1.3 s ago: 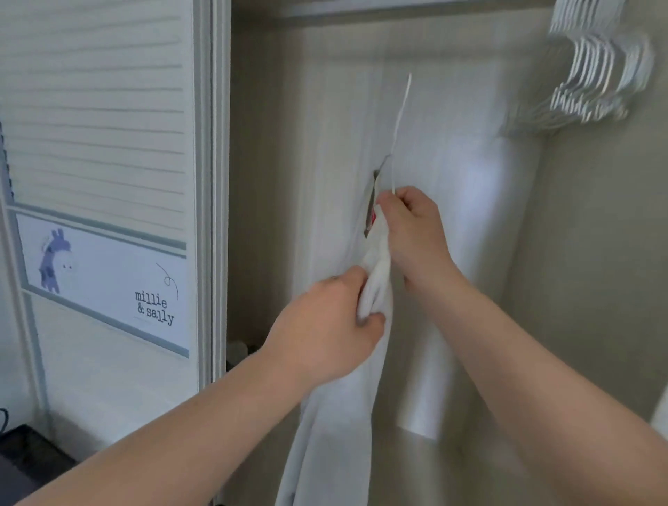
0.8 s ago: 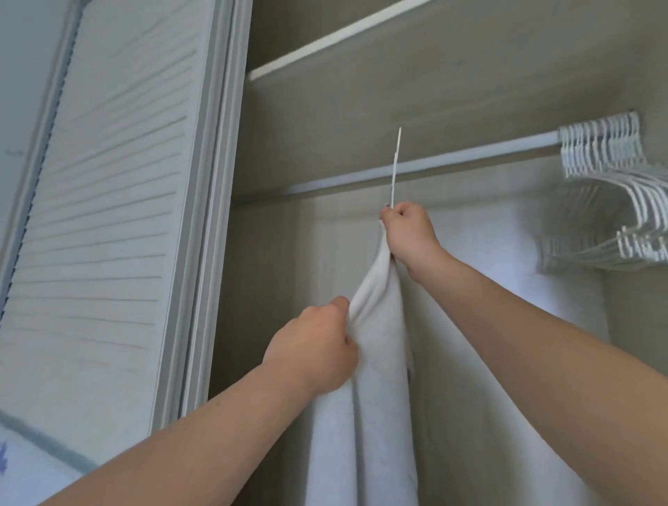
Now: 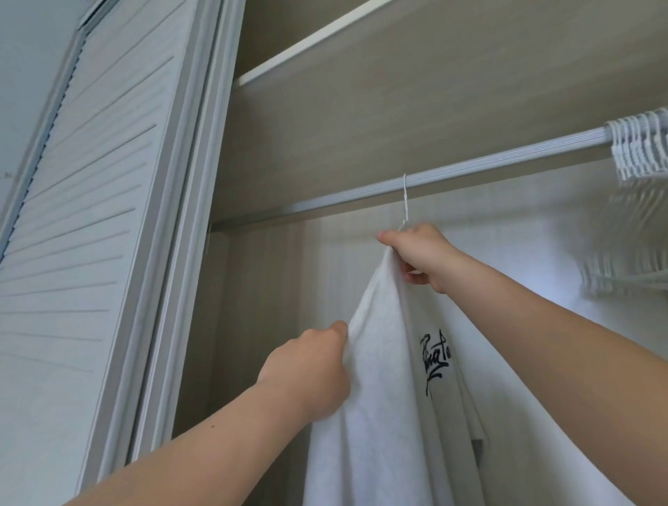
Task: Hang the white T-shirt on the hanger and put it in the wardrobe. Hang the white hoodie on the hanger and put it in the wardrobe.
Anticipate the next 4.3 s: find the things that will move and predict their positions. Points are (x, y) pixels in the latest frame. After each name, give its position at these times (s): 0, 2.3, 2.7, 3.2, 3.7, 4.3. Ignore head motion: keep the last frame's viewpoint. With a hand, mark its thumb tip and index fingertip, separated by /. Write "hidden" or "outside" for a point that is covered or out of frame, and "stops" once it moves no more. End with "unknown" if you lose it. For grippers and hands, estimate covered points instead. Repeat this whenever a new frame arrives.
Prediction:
white T-shirt with black print: (390, 391) (201, 396) (219, 440) (219, 440) hidden hidden
white wire hanger: (405, 224) (233, 261) (246, 266) hidden hidden hidden
left hand: (329, 359)/(335, 353) (198, 336)/(199, 331) (246, 424)/(249, 360) unknown
right hand: (379, 234)/(396, 240) (228, 286)/(222, 288) (269, 349)/(272, 321) unknown

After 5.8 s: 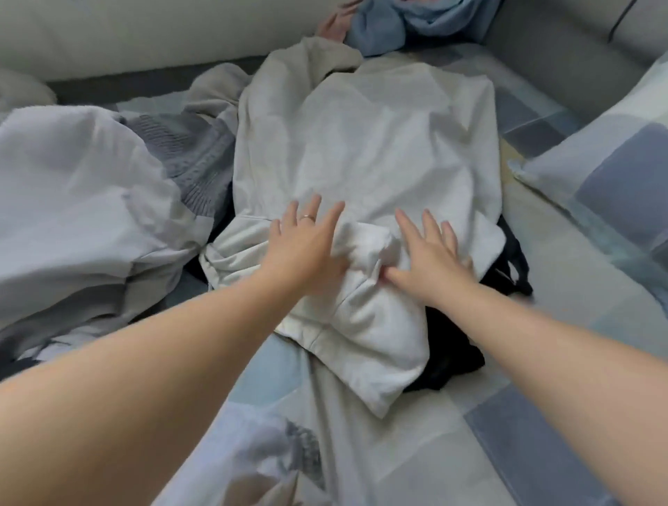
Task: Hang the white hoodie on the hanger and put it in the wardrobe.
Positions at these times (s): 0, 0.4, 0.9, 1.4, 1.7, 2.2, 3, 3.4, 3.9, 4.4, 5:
white hoodie with blue lettering: (365, 198) (365, 199) (374, 201) (549, 403) outside (434, 416) (398, 326) outside outside outside outside
left hand: (345, 260)/(340, 203) (336, 237)/(343, 231) (348, 304)/(355, 306) outside unknown
right hand: (379, 266)/(397, 210) (391, 242)/(388, 245) (437, 303)/(435, 322) outside unknown

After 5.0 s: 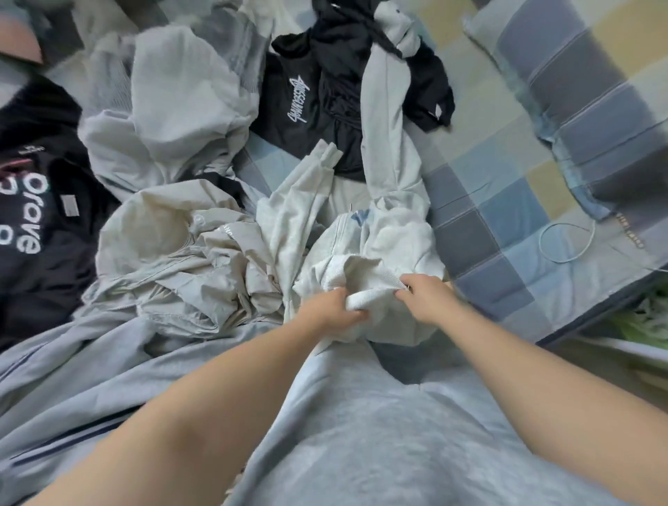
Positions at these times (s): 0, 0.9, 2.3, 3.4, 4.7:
white hoodie with blue lettering: (365, 261) outside outside outside outside
left hand: (367, 313)/(344, 308) (495, 474)/(404, 407) unknown
right hand: (398, 289)/(412, 297) outside (645, 487)/outside outside outside

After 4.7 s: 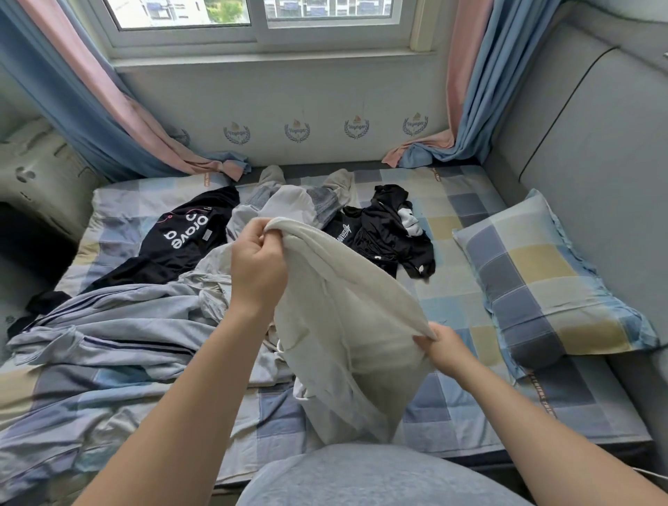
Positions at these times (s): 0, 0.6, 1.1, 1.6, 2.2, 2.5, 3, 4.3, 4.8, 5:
white hoodie with blue lettering: (347, 329) (373, 342) (347, 348) (341, 332) (335, 322) (330, 327) (361, 340) (331, 321) (387, 343) (393, 327)
left hand: (272, 229)/(290, 231) (407, 341)/(391, 313) (330, 286)/(345, 295) (336, 230)/(351, 236) (331, 224)/(348, 231) (305, 213)/(321, 216) (366, 348)/(364, 329) (277, 168)/(295, 190) (369, 291)/(363, 285) (410, 345)/(376, 306)
right hand: (414, 338)/(417, 348) (400, 256)/(389, 258) (404, 241)/(408, 237) (348, 327)/(351, 301) (315, 335)/(325, 313) (348, 305)/(350, 323) (391, 234)/(380, 259) (356, 296)/(362, 295) (421, 221)/(408, 237) (432, 209)/(409, 221)

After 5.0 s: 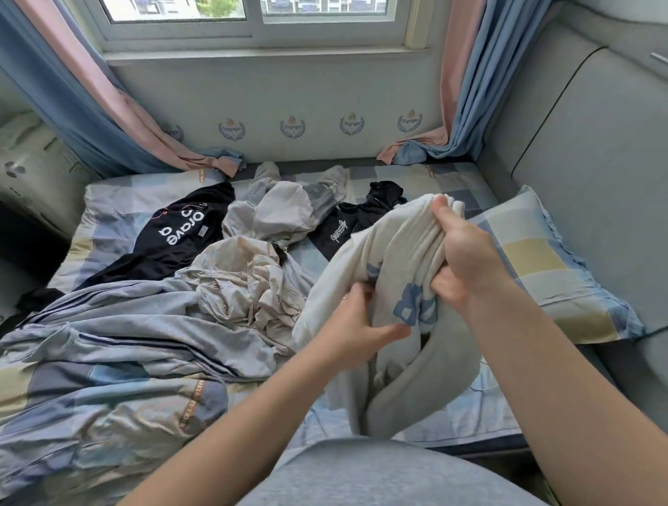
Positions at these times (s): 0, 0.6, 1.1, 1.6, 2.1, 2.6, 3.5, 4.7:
white hoodie with blue lettering: (397, 313) (343, 335) (327, 340) (343, 329) (345, 340) (382, 331) (350, 341) (361, 317)
left hand: (414, 330)/(379, 295) (321, 258)/(328, 278) (292, 245)/(300, 249) (294, 254)/(315, 266) (305, 256)/(328, 266) (368, 306)/(345, 283) (359, 291)/(355, 295) (279, 286)/(296, 278)
right hand: (435, 197)/(412, 210) (398, 226)/(388, 220) (321, 363)/(348, 313) (383, 296)/(387, 284) (394, 340)/(389, 345) (424, 263)/(402, 257) (371, 278)/(376, 282) (472, 253)/(449, 249)

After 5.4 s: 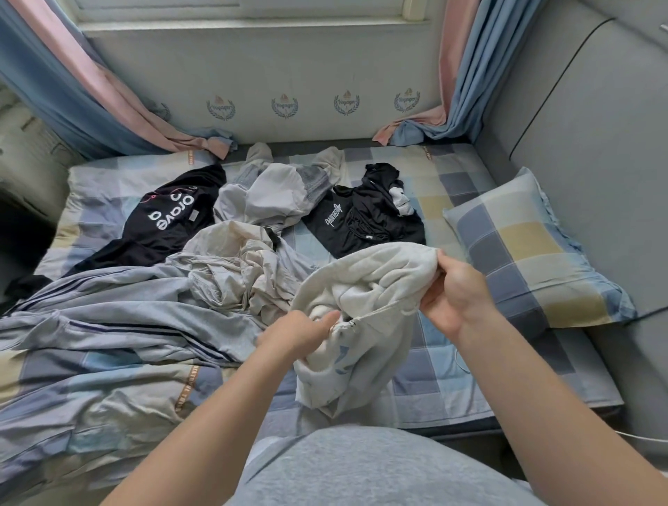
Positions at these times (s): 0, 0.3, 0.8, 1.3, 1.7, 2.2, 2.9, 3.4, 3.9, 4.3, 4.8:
white hoodie with blue lettering: (360, 318) (361, 320) (355, 315) (358, 306) (358, 322) (380, 336) (386, 362) (249, 391) outside outside hidden
left hand: (344, 310)/(314, 339) (355, 328)/(358, 337) (325, 263)/(337, 262) (340, 252)/(364, 247) (290, 258)/(314, 265) (308, 312)/(303, 322) (351, 336)/(350, 330) (224, 326)/(261, 343) (247, 436)/(278, 466) outside unknown
right hand: (433, 252)/(406, 257) (424, 254)/(395, 259) (429, 264)/(437, 263) (375, 298)/(371, 300) (427, 268)/(409, 274) (460, 264)/(456, 286) (486, 336)/(460, 337) (329, 417)/(301, 403) outside unknown

